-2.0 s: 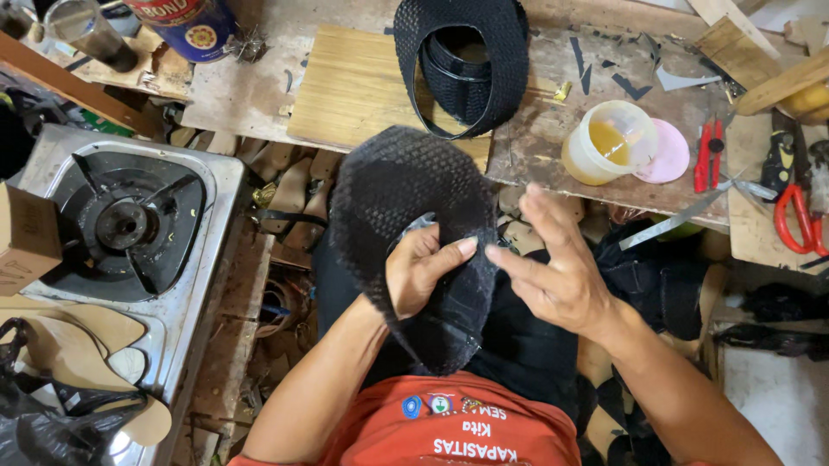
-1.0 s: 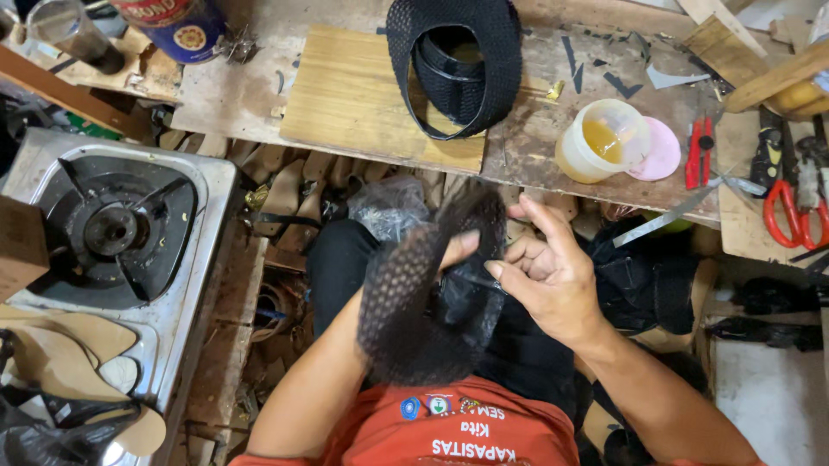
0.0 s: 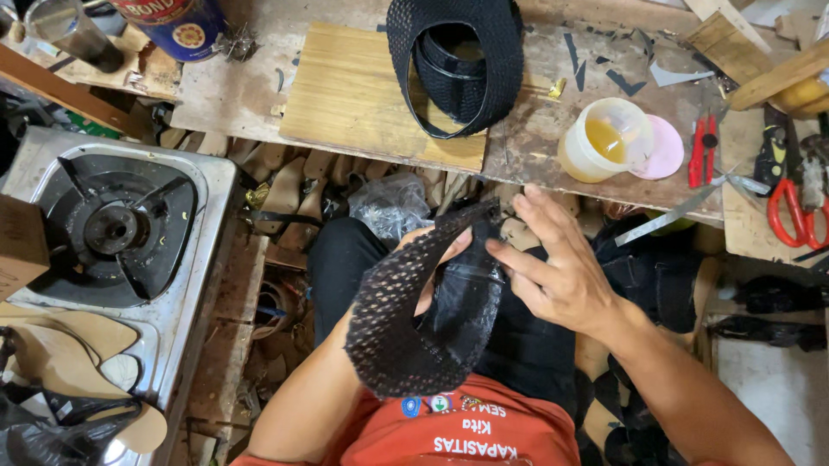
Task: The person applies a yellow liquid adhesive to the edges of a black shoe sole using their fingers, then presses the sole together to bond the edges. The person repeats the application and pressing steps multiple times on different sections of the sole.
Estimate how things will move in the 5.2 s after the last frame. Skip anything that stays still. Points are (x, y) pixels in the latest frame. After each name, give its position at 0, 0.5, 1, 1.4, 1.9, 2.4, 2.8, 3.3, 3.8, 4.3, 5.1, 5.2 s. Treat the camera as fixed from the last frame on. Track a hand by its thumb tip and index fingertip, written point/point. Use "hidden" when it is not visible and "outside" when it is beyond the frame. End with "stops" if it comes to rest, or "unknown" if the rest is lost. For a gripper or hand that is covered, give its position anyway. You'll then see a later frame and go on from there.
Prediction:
black woven shoe upper: (425, 304) (499, 300) (418, 317) (415, 321) (372, 305) (501, 264) (658, 370) (690, 402) hidden hidden hidden hidden
black woven shoe upper: (456, 54) (456, 54) (456, 54) (456, 54) (456, 54) (456, 54) (456, 54) (456, 54) (456, 54) (430, 70) (376, 339) (376, 346)
left hand: (465, 243)/(483, 229) (466, 249)/(484, 241) (461, 246)/(483, 234) (466, 234)/(479, 227) (489, 250)/(495, 230) (451, 289)/(468, 259) (462, 242)/(471, 230) (443, 237)/(451, 226) (443, 164)/(440, 121) (403, 111)/(395, 110) (420, 259)/(421, 232) (414, 257)/(419, 235)
right hand: (516, 261)/(496, 242) (505, 282)/(517, 225) (539, 265)/(514, 254) (524, 279)/(506, 276) (494, 296)/(528, 232) (604, 317)/(663, 280) (693, 406)/(751, 402) (573, 418)/(616, 411) (584, 373)/(612, 352) (618, 318)/(636, 295) (567, 170)/(590, 142) (588, 152)/(613, 146)

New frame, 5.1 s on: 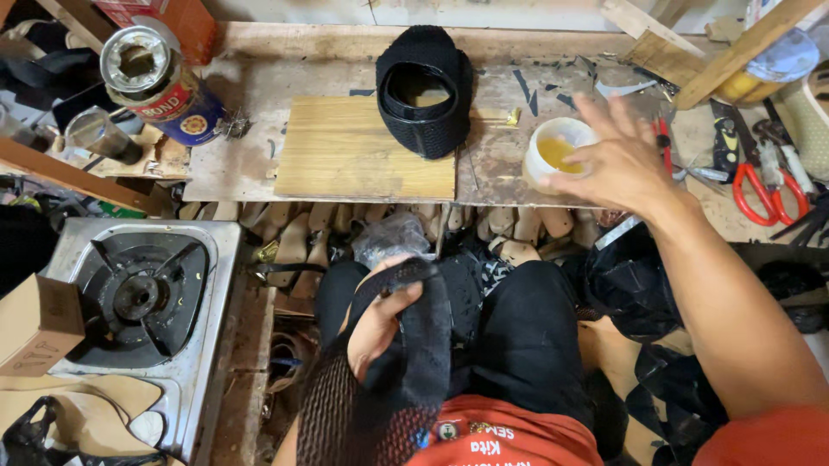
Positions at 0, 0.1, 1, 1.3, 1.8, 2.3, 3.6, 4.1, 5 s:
black woven shoe upper: (382, 369) (382, 375) (410, 378) (425, 370) (427, 350) (407, 306) (427, 335) (430, 333) (447, 331)
left hand: (416, 287)/(414, 262) (409, 286)/(412, 265) (463, 275)/(480, 270) (461, 268)/(475, 262) (430, 248)/(443, 236) (385, 242)/(395, 229) (422, 253)/(431, 246) (419, 250)/(422, 244) (434, 268)/(447, 261)
right hand: (535, 186)/(554, 158) (551, 167)/(575, 158) (516, 274)/(489, 265) (523, 275)/(498, 266) (507, 262)/(501, 251) (522, 190)/(541, 149) (492, 280)/(470, 285) (501, 232)/(503, 197) (499, 276)/(469, 263)

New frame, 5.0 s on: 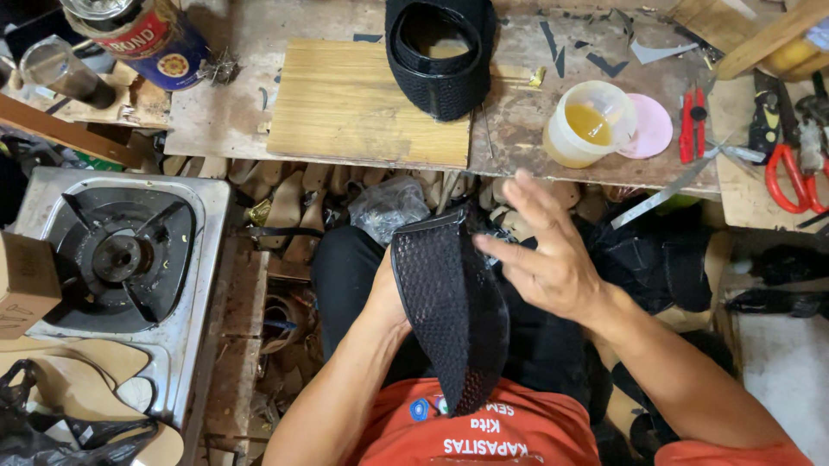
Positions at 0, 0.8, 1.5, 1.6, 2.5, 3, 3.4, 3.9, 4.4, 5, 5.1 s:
black woven shoe upper: (451, 308) (482, 296) (415, 301) (419, 299) (428, 294) (407, 293) (405, 287) (432, 294) (435, 291) (424, 286) (428, 286)
left hand: (439, 241)/(453, 234) (453, 243)/(471, 255) (426, 241)/(443, 238) (432, 239)/(449, 236) (442, 235)/(455, 225) (442, 264)/(443, 287) (429, 259)/(447, 267) (465, 271)/(487, 276) (470, 284)/(457, 310) (451, 264)/(454, 286) (462, 258)/(451, 289)
right hand: (508, 254)/(479, 240) (503, 240)/(497, 197) (576, 147)/(585, 153) (540, 233)/(533, 210) (517, 266)/(497, 267) (543, 174)/(550, 140) (574, 136)/(595, 131) (512, 263)/(485, 245) (514, 257)/(486, 240) (519, 269)/(498, 268) (519, 267)/(500, 263)

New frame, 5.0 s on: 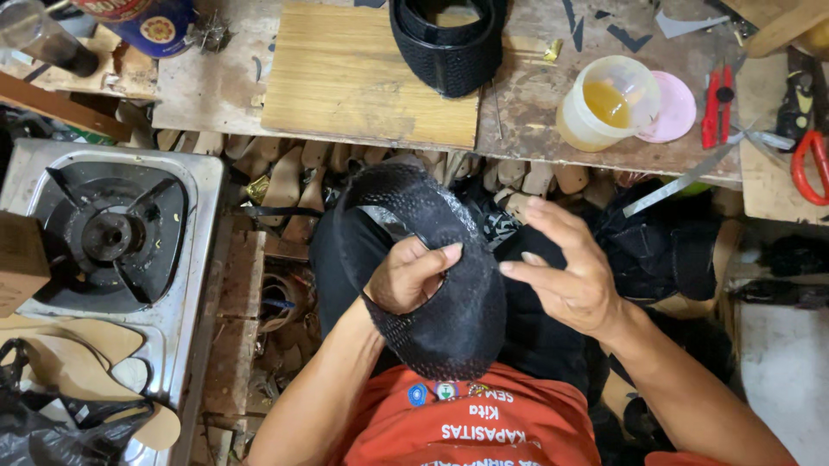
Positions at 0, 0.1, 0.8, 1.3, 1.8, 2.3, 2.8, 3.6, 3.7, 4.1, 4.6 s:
black woven shoe upper: (425, 272) (429, 272) (415, 267) (403, 263) (425, 270) (416, 288) (418, 280) (409, 284) (401, 302) (434, 303) (427, 307)
left hand: (453, 250)/(456, 272) (465, 244)/(452, 276) (461, 251)/(473, 265) (444, 256)/(458, 265) (464, 268)/(480, 271) (463, 290)/(479, 287) (463, 282)/(481, 274) (468, 281)/(481, 269) (457, 268)/(465, 253) (452, 253)/(466, 247) (455, 258)/(471, 238)
right hand: (523, 257)/(501, 257) (523, 256)/(504, 251) (500, 266)/(496, 220) (560, 148)/(584, 98) (522, 276)/(497, 258) (520, 281)/(504, 281) (522, 281)/(501, 278) (516, 249)/(505, 224) (508, 296)/(511, 221) (561, 136)/(583, 109) (580, 177)/(578, 162)

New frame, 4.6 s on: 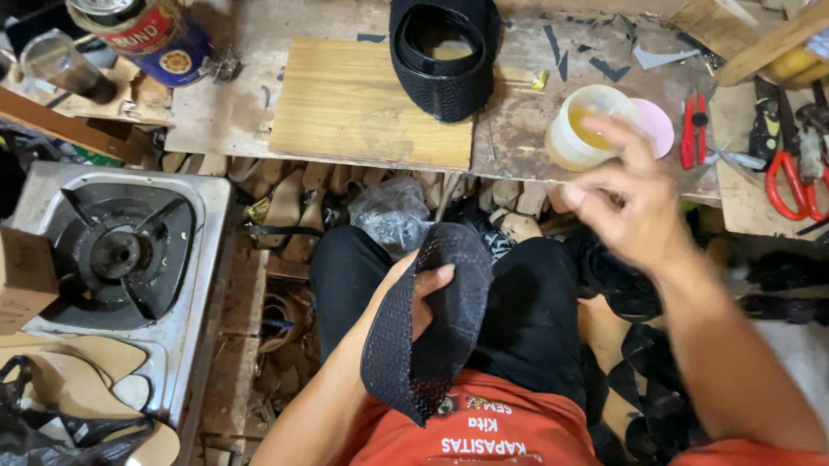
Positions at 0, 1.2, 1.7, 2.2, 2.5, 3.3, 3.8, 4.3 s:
black woven shoe upper: (427, 321) (439, 329) (444, 326) (438, 321) (412, 303) (435, 325) (426, 315) (431, 306)
left hand: (453, 273)/(468, 254) (469, 286)/(487, 256) (468, 283)/(487, 260) (467, 273)/(479, 254) (420, 244)/(441, 238) (453, 265)/(471, 248) (447, 254)/(462, 240) (452, 248)/(457, 229)
right hand: (570, 194)/(568, 181) (526, 249)/(497, 230) (528, 248)/(494, 227) (519, 254)/(490, 231) (569, 184)/(569, 158) (505, 248)/(483, 230) (512, 257)/(491, 251) (490, 283)/(495, 242)

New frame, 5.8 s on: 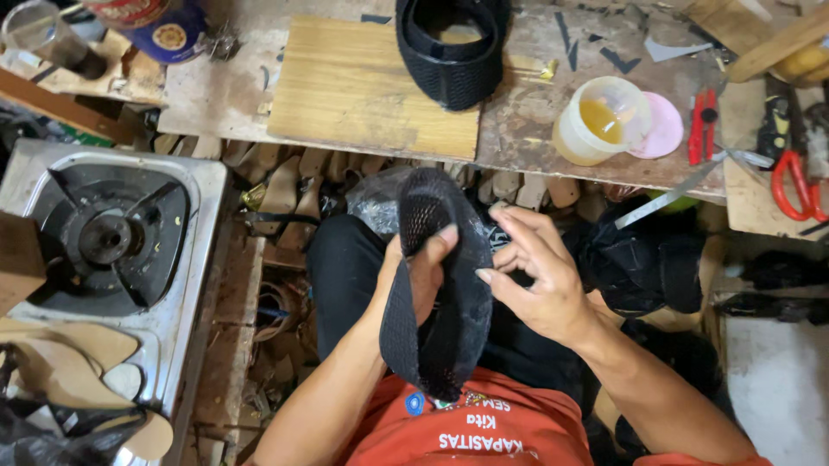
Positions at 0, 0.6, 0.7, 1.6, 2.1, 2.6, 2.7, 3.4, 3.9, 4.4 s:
black woven shoe upper: (435, 285) (432, 279) (428, 281) (440, 281) (425, 270) (432, 268) (434, 270) (432, 268) (400, 257) (413, 248)
left hand: (452, 237)/(459, 232) (451, 247)/(464, 251) (450, 245)/(459, 243) (465, 242)/(469, 232) (451, 239)/(468, 247) (453, 235)/(463, 240) (460, 235)/(471, 242) (469, 254)/(481, 257) (440, 237)/(451, 247) (453, 230)/(459, 238)
right hand: (485, 277)/(497, 217) (579, 140)/(601, 106) (582, 150)/(602, 135) (520, 254)/(494, 244) (520, 239)/(518, 204) (530, 235)/(532, 207) (501, 267)/(487, 239) (493, 271)/(499, 209) (576, 168)/(598, 129) (507, 269)/(498, 239)

